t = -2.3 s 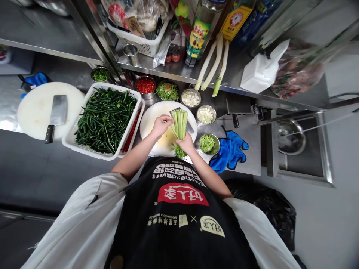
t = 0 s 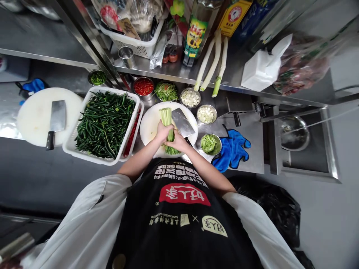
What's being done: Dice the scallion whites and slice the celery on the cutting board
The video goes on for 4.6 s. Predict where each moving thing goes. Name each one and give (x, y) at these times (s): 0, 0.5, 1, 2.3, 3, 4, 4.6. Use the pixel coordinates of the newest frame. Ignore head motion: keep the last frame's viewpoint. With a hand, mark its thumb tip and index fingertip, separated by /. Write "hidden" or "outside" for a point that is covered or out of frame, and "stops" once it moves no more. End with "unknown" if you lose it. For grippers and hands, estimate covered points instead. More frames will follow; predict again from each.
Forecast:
bunch of celery: (169, 130) (157, 138) (160, 138) (162, 141) (164, 140) (161, 137) (161, 138)
black-handled cleaver: (183, 124) (184, 126) (183, 134) stops
right hand: (167, 142)/(171, 129) (187, 145)/(189, 137) (189, 150)/(188, 146) (187, 150)/(186, 149) stops

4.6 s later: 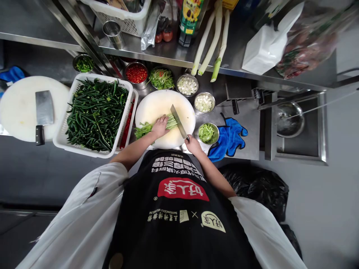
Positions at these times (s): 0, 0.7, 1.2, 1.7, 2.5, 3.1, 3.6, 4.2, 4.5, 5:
black-handled cleaver: (179, 123) (180, 124) (180, 123) (180, 123) (182, 124) (192, 123) (191, 123) (182, 123) (180, 123) (176, 124)
left hand: (169, 130)/(168, 118) (173, 128)/(173, 129) (173, 125)/(174, 127) (171, 124)/(172, 123) (170, 105)/(172, 101) (181, 127)/(182, 128) (168, 93)/(166, 88) (170, 133)/(167, 118) stops
right hand: (186, 140)/(185, 138) (185, 140)/(185, 139) (185, 141)/(185, 140) (185, 141)/(185, 140) (186, 141)/(185, 140) (193, 140)/(192, 140) (193, 140)/(192, 140) (188, 139)/(188, 138) (185, 140)/(186, 139) (184, 142)/(185, 140)

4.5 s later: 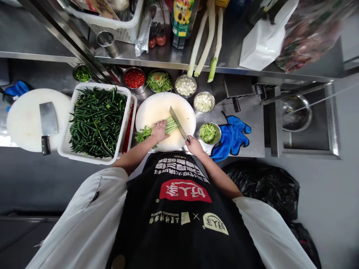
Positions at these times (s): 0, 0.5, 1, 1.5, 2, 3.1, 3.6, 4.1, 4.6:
black-handled cleaver: (179, 125) (175, 126) (172, 124) (175, 129) (169, 130) (173, 128) (169, 130) (170, 133) (165, 132)
left hand: (169, 135)/(165, 120) (169, 133)/(164, 121) (169, 133)/(165, 122) (167, 136)/(161, 122) (165, 137)/(159, 125) (165, 138)/(158, 124) (164, 137)/(158, 125) (164, 137)/(159, 125) (162, 140)/(154, 127)
right hand: (186, 141)/(186, 139) (185, 144)/(185, 141) (179, 139)/(181, 140) (185, 146)/(185, 146) (179, 147)/(179, 146) (181, 143)/(182, 142) (178, 146)/(179, 146) (178, 147)/(179, 148) (174, 148)/(176, 149)

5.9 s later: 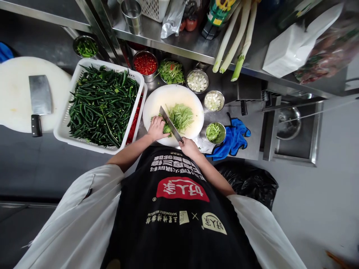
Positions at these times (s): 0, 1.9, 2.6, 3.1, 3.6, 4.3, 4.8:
black-handled cleaver: (171, 125) (203, 120) stops
right hand: (180, 142)/(180, 143) (202, 135)/(201, 138) stops

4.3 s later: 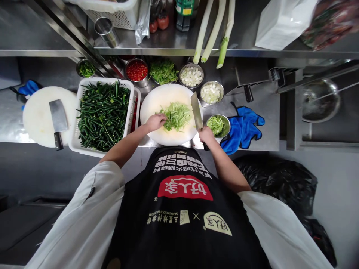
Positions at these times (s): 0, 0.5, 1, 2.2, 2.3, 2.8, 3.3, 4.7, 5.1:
left hand: (164, 123)/(165, 123) (157, 116)/(154, 116) (165, 120)/(163, 119) (162, 121)/(162, 121) (160, 119)/(160, 118) (169, 115)/(165, 118) (170, 115)/(170, 115) (166, 110)/(163, 111) (165, 108)/(165, 105)

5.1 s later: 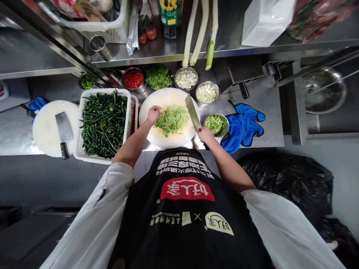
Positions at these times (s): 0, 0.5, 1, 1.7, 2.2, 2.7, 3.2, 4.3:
left hand: (161, 111)/(160, 109) (171, 125)/(169, 126) (163, 124)/(161, 123) (171, 130)/(172, 127) (160, 124)/(157, 122) (167, 133)/(168, 131) (162, 126)/(165, 124) (169, 129)/(172, 129)

